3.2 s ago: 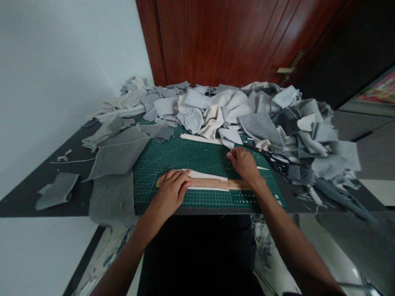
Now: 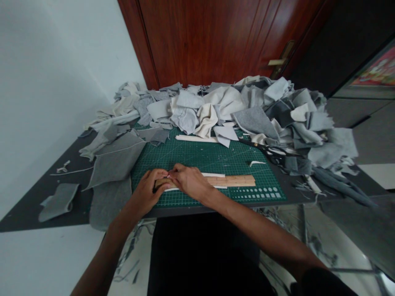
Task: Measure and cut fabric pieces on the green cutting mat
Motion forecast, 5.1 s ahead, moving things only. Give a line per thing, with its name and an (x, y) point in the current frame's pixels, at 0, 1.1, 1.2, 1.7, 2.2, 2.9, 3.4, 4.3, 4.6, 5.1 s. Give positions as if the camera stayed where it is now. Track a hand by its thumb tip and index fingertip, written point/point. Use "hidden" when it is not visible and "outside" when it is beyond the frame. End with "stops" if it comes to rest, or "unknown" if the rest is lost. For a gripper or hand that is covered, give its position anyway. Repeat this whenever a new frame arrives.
pink tailor's chalk: (169, 173) (170, 177) (170, 177) (170, 178) (173, 176) hidden hidden hidden hidden (236, 156)
pinkish wooden ruler: hidden (180, 185) (180, 185) (180, 185) (180, 184) (189, 183) (192, 182) stops
left hand: (170, 182)/(167, 176) (170, 183)/(168, 182) (170, 184)/(170, 185) (169, 183)/(169, 188) stops
right hand: (170, 178)/(171, 179) (171, 177)/(171, 179) (171, 177)/(172, 180) (171, 178)/(173, 180) (175, 177)/(177, 179) (189, 177)/(190, 181) (204, 176)/(205, 180) (229, 178)/(228, 180) (233, 178)/(232, 180) (235, 163)/(232, 154)

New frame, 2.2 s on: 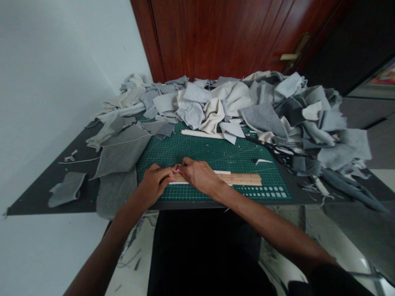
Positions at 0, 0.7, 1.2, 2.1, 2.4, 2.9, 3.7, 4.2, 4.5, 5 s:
pink tailor's chalk: (177, 170) hidden hidden hidden hidden (242, 153) stops
pinkish wooden ruler: (184, 178) (194, 177) (196, 177) (200, 177) (200, 178) (198, 177) (198, 174) (198, 161) (199, 160) (202, 158)
left hand: (174, 177)/(172, 182) (174, 177)/(173, 182) (174, 177)/(172, 183) (174, 177)/(172, 182) (175, 177)/(172, 181) (173, 177)/(173, 182) (188, 190)/(205, 180) (189, 190)/(208, 180) (192, 186)/(203, 175) (188, 184)/(199, 174)
right hand: (180, 170)/(181, 173) (194, 171)/(194, 176) (208, 172)/(209, 176) (234, 174)/(233, 176) (238, 175)/(236, 177) (241, 159)/(238, 150) (228, 174)/(223, 172) (226, 166)/(222, 165) (227, 166)/(222, 164) (238, 166)/(228, 162)

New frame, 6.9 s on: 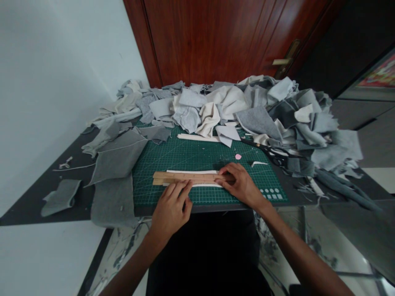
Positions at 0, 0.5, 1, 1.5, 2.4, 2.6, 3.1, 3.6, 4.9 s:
pinkish wooden ruler: (193, 177) (191, 175) (191, 170) (191, 167) (191, 166) (193, 165) (194, 166) (202, 166) (202, 167)
left hand: (186, 196)/(194, 182) (187, 196)/(195, 182) (186, 196)/(194, 182) (187, 195)/(195, 182) (185, 189)/(195, 181) (186, 171)/(193, 170) (191, 170)/(197, 167) (194, 171)/(198, 169) (192, 183)/(199, 167)
right hand: (217, 180)/(220, 176) (215, 175)/(218, 166) (214, 170)/(217, 166) (215, 169)/(215, 168) (215, 166)/(214, 165) (215, 167)/(214, 165) (215, 167)/(215, 164) (201, 182)/(196, 177) (204, 186)/(195, 181)

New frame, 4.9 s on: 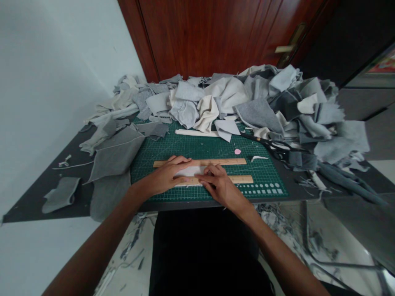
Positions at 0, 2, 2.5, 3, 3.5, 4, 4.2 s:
black scissors: (270, 145) hidden (274, 161) (269, 161) (259, 160) stops

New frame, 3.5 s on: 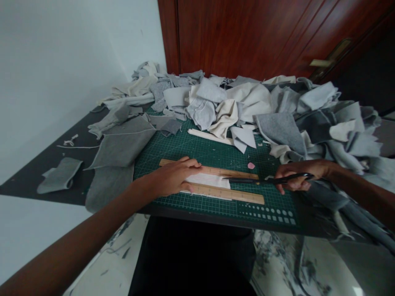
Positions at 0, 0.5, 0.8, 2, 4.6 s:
black scissors: (275, 180) (273, 180) (273, 179) (263, 181) (261, 179)
right hand: (290, 189)/(283, 195) (287, 191)/(280, 195) (288, 190)/(283, 194) (283, 193)/(273, 195) (278, 190)/(273, 195)

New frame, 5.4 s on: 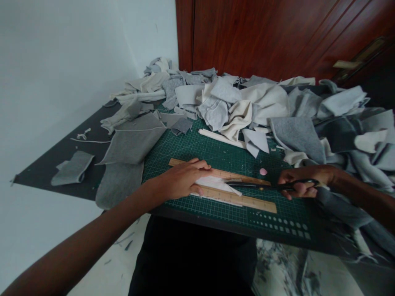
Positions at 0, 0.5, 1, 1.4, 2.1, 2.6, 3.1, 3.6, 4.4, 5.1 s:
black scissors: (276, 186) (267, 183) (266, 185) (266, 188) (265, 194) (265, 193) (265, 193) (254, 190) stops
left hand: (202, 191)/(216, 174) (203, 190)/(216, 175) (203, 190)/(216, 174) (204, 189)/(215, 166) (205, 190)/(215, 169) (205, 190)/(215, 169) (203, 190)/(212, 159) stops
right hand: (297, 197)/(288, 199) (284, 195)/(279, 196) (281, 197)/(276, 200) (281, 201)/(276, 203) (280, 209)/(277, 210) (278, 207)/(277, 210) (281, 207)/(277, 208) (270, 204)/(267, 203) (270, 206)/(267, 206) (267, 206)/(267, 206)

